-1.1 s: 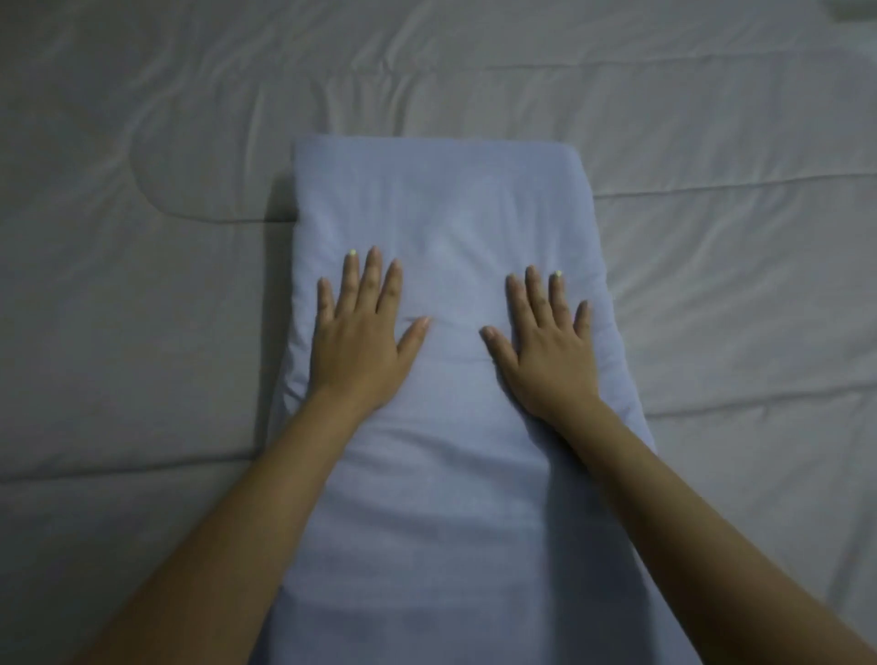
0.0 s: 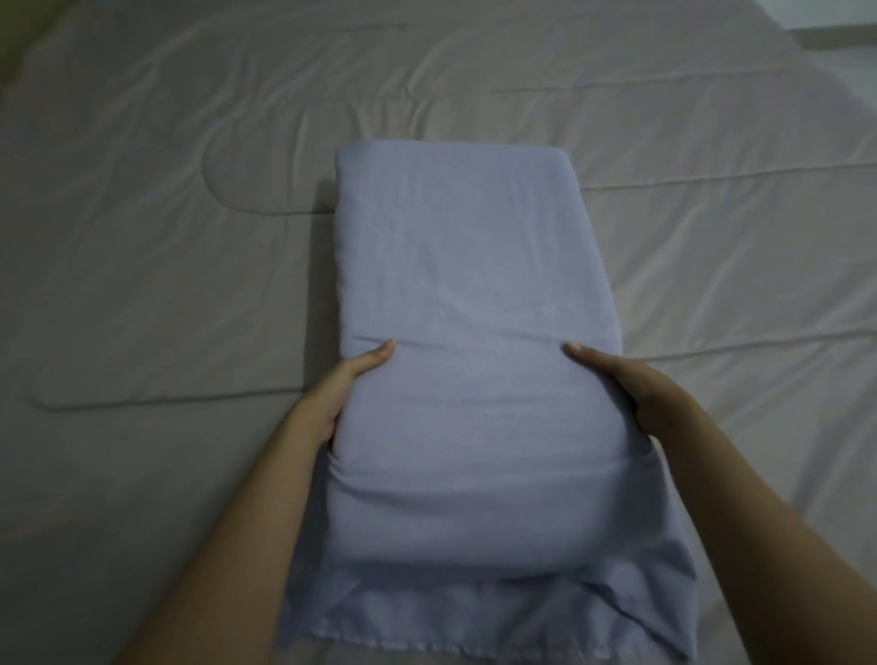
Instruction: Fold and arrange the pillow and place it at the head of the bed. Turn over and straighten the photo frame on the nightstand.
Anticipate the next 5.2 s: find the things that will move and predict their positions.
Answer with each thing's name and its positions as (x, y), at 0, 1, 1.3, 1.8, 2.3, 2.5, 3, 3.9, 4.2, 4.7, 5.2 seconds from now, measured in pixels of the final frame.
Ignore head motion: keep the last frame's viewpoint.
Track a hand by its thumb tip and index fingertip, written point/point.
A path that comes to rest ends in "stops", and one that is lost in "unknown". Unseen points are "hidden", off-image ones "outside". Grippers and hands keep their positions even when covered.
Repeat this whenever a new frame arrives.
lavender pillow: (480, 363) outside outside outside outside outside stops
left hand: (397, 350)/(405, 369) outside outside outside outside outside outside outside outside outside unknown
right hand: (562, 350)/(565, 363) (86, 384)/(157, 360) outside outside outside outside outside outside outside outside outside

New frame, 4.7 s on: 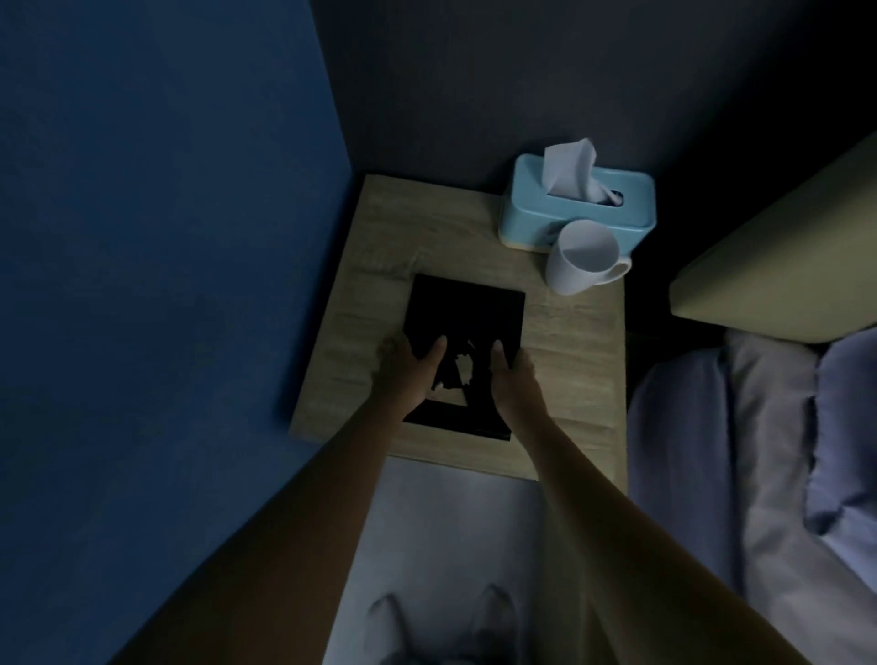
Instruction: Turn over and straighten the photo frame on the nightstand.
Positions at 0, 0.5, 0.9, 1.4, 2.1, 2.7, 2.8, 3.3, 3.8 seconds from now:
black-backed photo frame: (463, 357) (468, 343) (477, 345) (473, 369) (498, 403) (503, 373) (511, 361) (503, 335) (489, 358)
left hand: (453, 330)/(412, 324) (399, 279)/(421, 309) (409, 271)/(430, 288) (408, 283)/(416, 294) (464, 334)/(507, 367) (394, 291)/(457, 309) (400, 287)/(463, 302) (434, 300)/(442, 295) (424, 331)/(428, 326)
right hand: (489, 337)/(506, 350) (566, 325)/(522, 322) (549, 336)/(522, 361) (526, 344)/(513, 357) (531, 335)/(467, 366) (555, 360)/(545, 336) (575, 332)/(556, 322) (625, 302)/(569, 272) (588, 332)/(531, 322)

